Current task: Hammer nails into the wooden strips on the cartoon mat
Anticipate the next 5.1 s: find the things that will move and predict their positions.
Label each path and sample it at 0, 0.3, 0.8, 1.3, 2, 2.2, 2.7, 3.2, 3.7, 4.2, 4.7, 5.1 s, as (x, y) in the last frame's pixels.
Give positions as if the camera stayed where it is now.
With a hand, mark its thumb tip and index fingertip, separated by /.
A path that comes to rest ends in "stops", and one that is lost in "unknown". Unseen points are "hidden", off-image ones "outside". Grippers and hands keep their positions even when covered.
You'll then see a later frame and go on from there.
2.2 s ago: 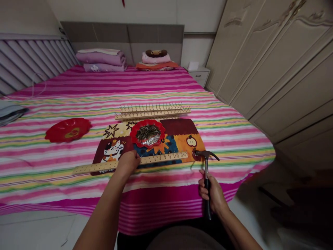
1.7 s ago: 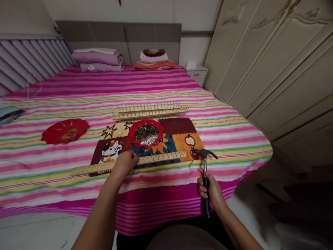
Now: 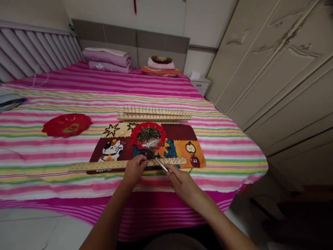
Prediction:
claw hammer with black grip: (165, 170) (195, 170) (204, 182) (205, 182) (205, 182) (205, 183) (201, 182) (167, 177) (207, 187) stops
metal nail: hidden hidden hidden (155, 139) (148, 161) (149, 162) (150, 161) (148, 162) hidden hidden hidden hidden
left hand: (148, 160)/(148, 163) (147, 161)/(148, 160) (152, 144)/(154, 143) (154, 140)/(155, 140) (148, 161)/(148, 161) (149, 162)/(148, 162) (148, 163)/(149, 163) (148, 164)/(150, 165) (141, 153)/(142, 152) (144, 141)/(144, 144) (132, 159)/(131, 159) (135, 164)/(136, 165)
right hand: (168, 173)/(161, 166) (195, 170)/(193, 163) (204, 179)/(204, 177) (205, 178)/(203, 176) (205, 179)/(203, 176) (205, 178)/(203, 176) (201, 182)/(197, 176) (170, 182)/(164, 175) (206, 183)/(206, 182) (207, 182)/(203, 178) stops

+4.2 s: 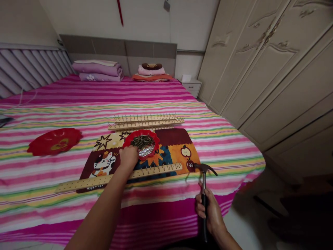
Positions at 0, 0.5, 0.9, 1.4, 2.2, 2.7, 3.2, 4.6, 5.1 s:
claw hammer with black grip: (203, 191) (204, 192) (204, 192) (204, 192) (204, 192) (204, 192) (166, 188) (202, 190) (202, 191)
metal nail: hidden (128, 171) (129, 175) (136, 169) (139, 170) (138, 170) (138, 171) hidden hidden
left hand: (137, 151)/(138, 153) (124, 173)/(123, 173) (128, 177)/(129, 178) (132, 170)/(134, 171) (138, 172)/(139, 169) (137, 171)/(138, 172) (137, 171)/(139, 174) (147, 152)/(148, 154) (131, 170)/(129, 168)
right hand: (203, 187)/(200, 183) (203, 188)/(199, 182) (203, 188)/(199, 182) (203, 188)/(199, 182) (203, 188)/(199, 184) (203, 188)/(199, 184) (168, 190)/(163, 181) (201, 187)/(200, 189) (201, 188)/(198, 184)

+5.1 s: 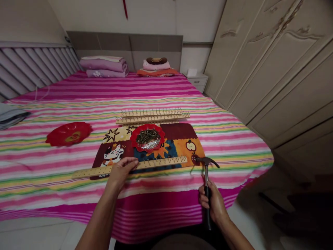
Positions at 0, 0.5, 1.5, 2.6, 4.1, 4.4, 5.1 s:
claw hammer with black grip: (207, 183) (207, 183) (162, 178) (208, 181) (208, 182) (193, 172) (180, 168)
metal nail: (138, 160) (144, 163) (145, 165) hidden hidden hidden hidden
left hand: (139, 160)/(137, 159) (145, 163)/(143, 163) (145, 166)/(147, 169) (145, 143)/(145, 145) (140, 162)/(139, 163) stops
right hand: (206, 180)/(203, 176) (206, 180)/(203, 176) (165, 182)/(157, 175) (208, 178)/(205, 178) (207, 180)/(203, 177) (193, 176)/(188, 169) (180, 170)/(176, 163)

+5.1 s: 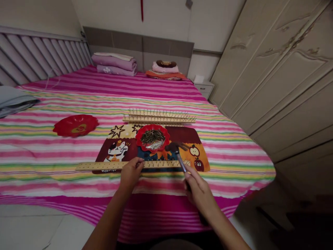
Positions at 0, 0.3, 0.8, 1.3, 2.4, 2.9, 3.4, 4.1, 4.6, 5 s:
claw hammer with black grip: (184, 171) (209, 191) stops
metal nail: hidden hidden hidden (141, 147) (140, 173) (140, 178) (139, 177) (139, 175) (143, 162) (144, 162)
left hand: (143, 163)/(143, 162) (143, 151)/(143, 150) (150, 146)/(150, 146) (143, 149)/(141, 149) (138, 173)/(137, 170) (136, 183)/(139, 181) (138, 180)/(137, 184) (138, 177)/(137, 174) (144, 162)/(142, 161) (144, 163)/(143, 161)
right hand: (186, 173)/(181, 166) (208, 186)/(206, 188) (208, 186)/(204, 183) stops

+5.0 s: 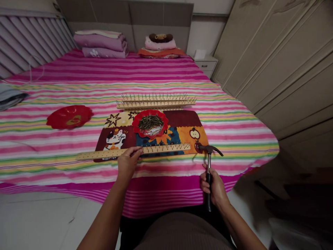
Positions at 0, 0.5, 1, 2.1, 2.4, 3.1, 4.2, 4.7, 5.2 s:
claw hammer with black grip: (209, 170) (209, 170) (162, 161) (211, 171) stops
perforated wooden strip partly filled with nails: (135, 151) (135, 151) (135, 151) (135, 151) (135, 151) (135, 151) (155, 146) stops
left hand: (142, 149)/(142, 148) (143, 152)/(143, 154) (143, 153)/(145, 155) (144, 183)/(147, 183) (143, 183)/(146, 185) (131, 145)/(131, 140) (163, 149)/(164, 143) (154, 128)/(155, 129) (155, 127)/(155, 129)
right hand: (208, 168)/(204, 166) (208, 167)/(203, 165) (163, 164)/(159, 167) (211, 168)/(208, 166) stops

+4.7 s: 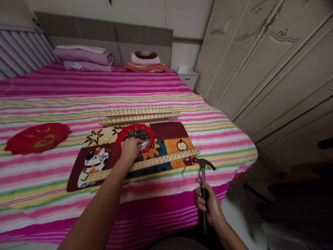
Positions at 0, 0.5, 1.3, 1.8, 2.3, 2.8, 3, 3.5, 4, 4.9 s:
claw hammer with black grip: (203, 185) (203, 185) (202, 185) (203, 185) (204, 186) (174, 169) (171, 168) (205, 186) (202, 188) (201, 188)
metal nail: hidden (142, 142) (139, 143) (154, 156) (155, 157) (154, 158) (154, 159) hidden hidden hidden
left hand: (140, 144)/(142, 144) (141, 143)/(141, 144) (140, 145)/(140, 142) (155, 157)/(155, 155) (154, 158)/(156, 158) (155, 159)/(155, 162) (154, 159)/(155, 163) (141, 152)/(143, 150) (140, 147)/(140, 149) (138, 145)/(138, 145)
right hand: (202, 182)/(198, 179) (202, 181)/(198, 179) (202, 182)/(198, 178) (203, 181)/(199, 180) (204, 182)/(199, 180) (178, 172)/(171, 168) (174, 171)/(168, 168) (205, 186)/(201, 181) (202, 184)/(198, 182) (202, 184)/(197, 181)

